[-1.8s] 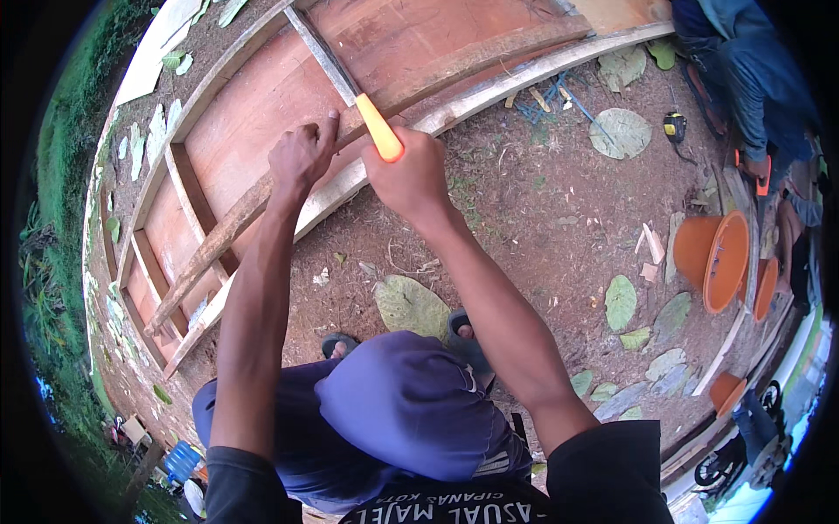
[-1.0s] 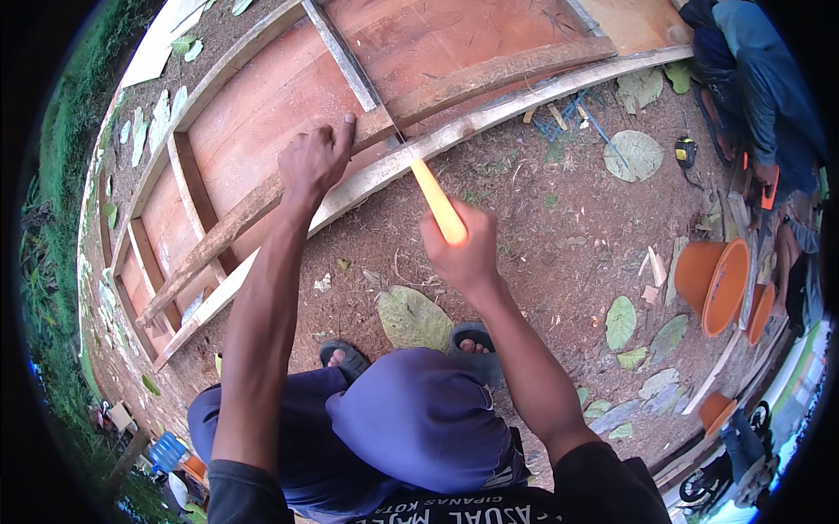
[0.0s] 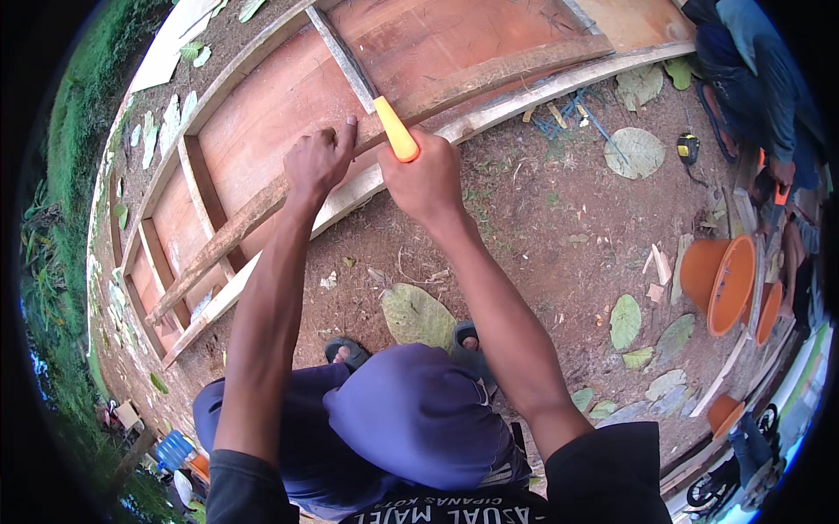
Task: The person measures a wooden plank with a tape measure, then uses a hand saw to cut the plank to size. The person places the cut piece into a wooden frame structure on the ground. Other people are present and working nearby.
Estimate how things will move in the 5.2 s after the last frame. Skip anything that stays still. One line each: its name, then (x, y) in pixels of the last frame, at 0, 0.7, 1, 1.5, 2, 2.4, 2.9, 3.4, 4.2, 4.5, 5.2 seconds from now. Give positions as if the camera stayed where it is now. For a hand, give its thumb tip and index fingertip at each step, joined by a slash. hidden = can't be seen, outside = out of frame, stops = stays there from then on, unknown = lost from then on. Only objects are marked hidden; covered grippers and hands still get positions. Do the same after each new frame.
hand saw with orange handle and wide blade: (379, 101) (448, 253) (430, 216) (448, 251) (453, 267) (453, 260) (448, 256) (440, 213) (452, 263) (394, 146) (406, 138)
right hand: (402, 177)/(414, 191) (461, 285)/(461, 290) (440, 271)/(444, 264) (458, 288)/(456, 286) (458, 302)/(460, 292) (459, 298)/(458, 298) (457, 278)/(456, 272) (451, 265)/(451, 269) (459, 288)/(458, 283) (408, 200)/(416, 209) (425, 200)/(429, 206)

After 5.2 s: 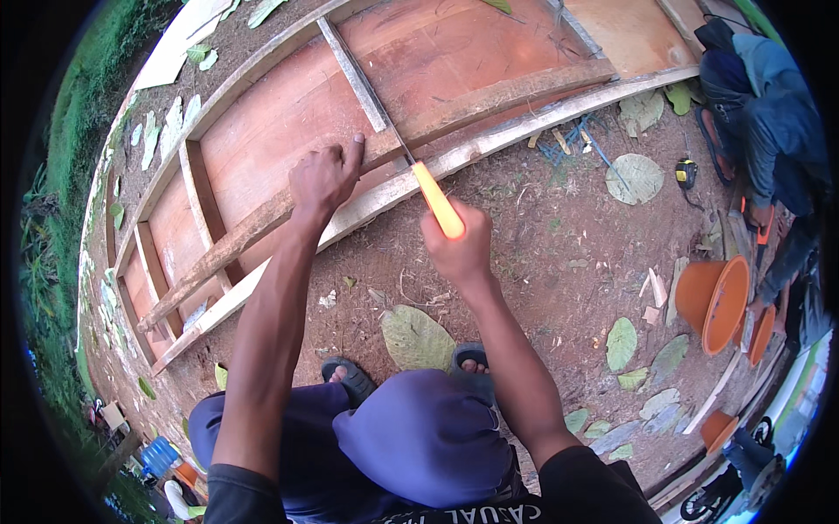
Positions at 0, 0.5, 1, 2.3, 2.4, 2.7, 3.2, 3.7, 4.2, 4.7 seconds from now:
hand saw with orange handle and wide blade: (416, 162) (391, 124) (416, 180) (444, 266) (458, 292) (406, 161) (437, 234) (393, 157) (445, 237) (447, 258)
long wooden plank: (279, 208) (280, 204) (276, 210) (270, 223) (272, 220) (278, 207) (272, 214) (270, 218) (282, 235) (279, 234)
left hand: (357, 141)/(337, 170) (359, 137)/(340, 166) (355, 142)/(334, 171) (351, 149)/(331, 177) (348, 152)/(329, 180) (357, 142)/(336, 171) (349, 140)/(333, 171) (349, 142)/(329, 171) (368, 158)/(348, 190) (361, 160)/(340, 192)
right hand: (433, 226)/(436, 232) (414, 191)/(424, 204) (430, 238)/(435, 246) (412, 220)/(419, 227) (415, 236)/(421, 238) (421, 224)/(428, 227) (450, 285)/(449, 284) (402, 203)/(412, 212) (453, 296)/(452, 298) (460, 316)/(458, 315)

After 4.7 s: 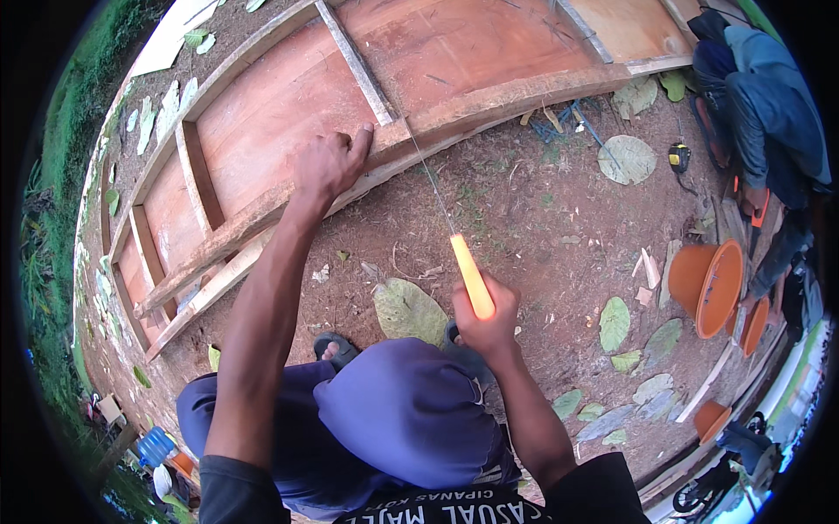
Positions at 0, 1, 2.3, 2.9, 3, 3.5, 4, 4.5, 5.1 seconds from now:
hand saw with orange handle and wide blade: (451, 227) (473, 288) (468, 266) (440, 179) (455, 205) (449, 193) (438, 146) (457, 219) (466, 246)
long wooden plank: (282, 199) (281, 200) (277, 191) (275, 190) (271, 197) (293, 184) (298, 188) (295, 190) (291, 188)
left hand: (369, 128)/(346, 160) (370, 122)/(348, 156) (365, 117)/(342, 150) (365, 106)/(338, 144) (373, 106)/(347, 152) (370, 117)/(358, 139) (369, 125)/(362, 142) (362, 120)/(355, 141) (363, 121)/(353, 144)
right hand: (462, 286)/(460, 285) (480, 326)/(480, 320) (480, 324)/(479, 327) (454, 239)/(462, 252) (465, 267)/(473, 278) (452, 260)/(459, 266) (444, 208)/(451, 221) (465, 282)/(469, 285) (472, 307)/(473, 312)

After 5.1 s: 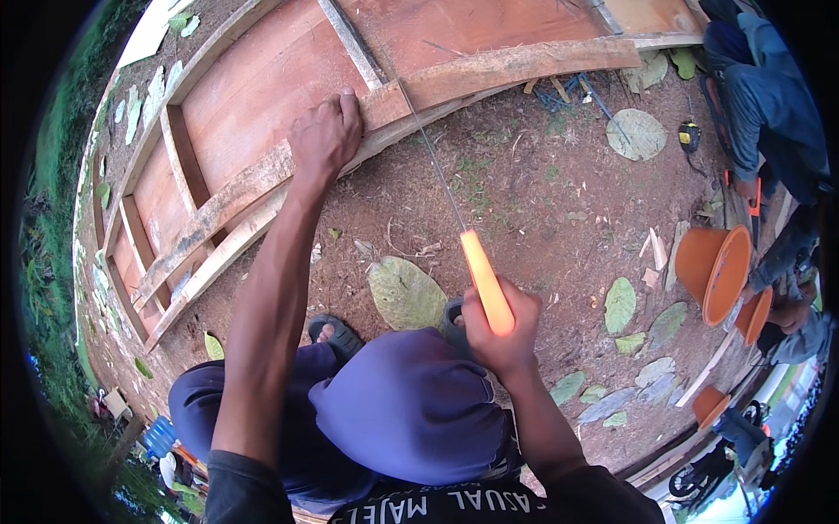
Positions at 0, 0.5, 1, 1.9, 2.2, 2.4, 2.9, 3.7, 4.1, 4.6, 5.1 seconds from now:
hand saw with orange handle and wide blade: (463, 224) (443, 130) (416, 109) (439, 186) (657, 248) (624, 247) (545, 275) (465, 243) (464, 255) (425, 151) (424, 160)
long wooden plank: (275, 168) (285, 154) (273, 168) (277, 162) (273, 166) (289, 162) (242, 189) (273, 166) (279, 160) (285, 159) (288, 158)
left hand: (350, 93)/(340, 118) (362, 89)/(351, 114) (353, 90)/(338, 116) (366, 91)/(349, 104) (356, 94)/(337, 110) (381, 114)/(342, 96) (365, 127)/(324, 135) (397, 96)/(361, 101) (388, 87)/(362, 113) (373, 93)/(365, 119) (369, 93)/(361, 119)
right hand: (469, 291)/(471, 296) (447, 189)/(456, 207) (417, 168)/(430, 175) (435, 244)/(441, 248) (539, 303)/(546, 313) (577, 296)/(585, 313) (528, 343)/(534, 347) (475, 307)/(474, 313) (468, 326)/(476, 335) (450, 241)/(459, 255) (434, 237)/(442, 244)

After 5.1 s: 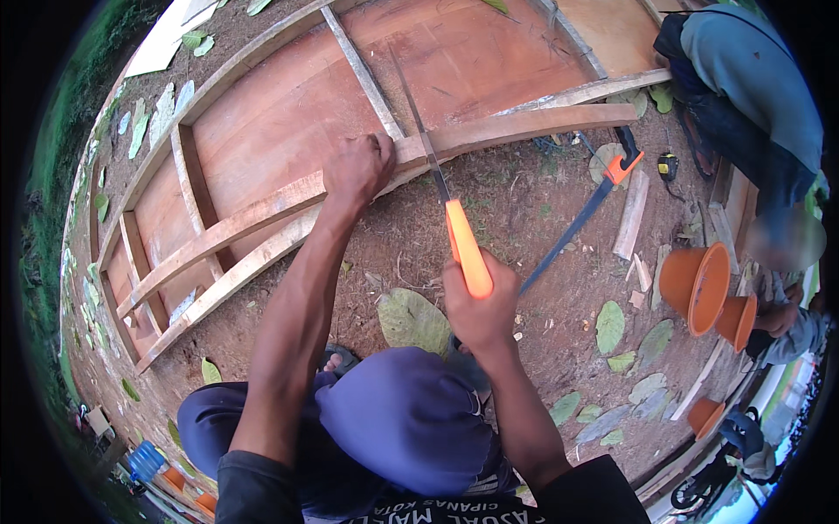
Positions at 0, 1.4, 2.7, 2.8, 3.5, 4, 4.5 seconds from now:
hand saw with orange handle and wide blade: (447, 198) (476, 299) (580, 271) stops
long wooden plank: (304, 191) (293, 187) (284, 233) (285, 231) (274, 248) (274, 252) (245, 235)
short sawn-off wooden piece: hidden hidden (529, 153) (529, 153) (545, 153) (605, 75) (563, 228)
left hand: (384, 134)/(372, 158) (368, 123)/(355, 146) (381, 211)/(357, 165) (379, 207)/(359, 164) (373, 223)/(358, 175) (364, 227)/(345, 181) (351, 188)/(328, 145)
right hand: (450, 266)/(456, 272) (479, 368)/(489, 367) (527, 198)/(521, 197) (525, 170)/(504, 176) (560, 145)/(546, 141) (582, 119)/(573, 117) (556, 246)/(555, 238)

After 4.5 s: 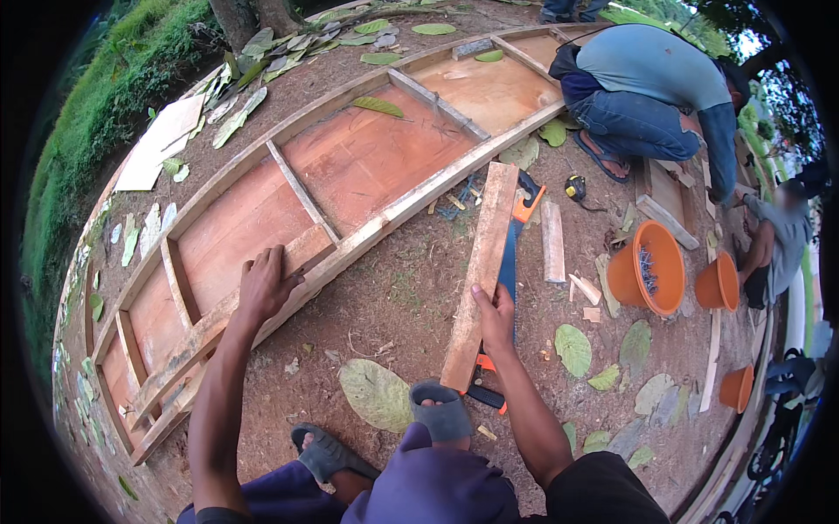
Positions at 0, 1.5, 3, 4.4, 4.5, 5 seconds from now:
long wooden plank: (223, 318) (233, 299) (207, 246) (361, 351) (364, 351) (369, 349)
short sawn-off wooden piece: (481, 272) (394, 163) stops
left hand: (300, 279)/(280, 248) (216, 331)/(190, 310) (195, 284)/(182, 274) (342, 397)/(312, 368) (344, 395)/(314, 363) (345, 393)/(311, 351)
right hand: (476, 287)/(477, 283) (478, 381)/(505, 362) (511, 344)/(522, 340) (465, 277)/(470, 278) (467, 281)/(469, 285) (460, 295)/(455, 301)

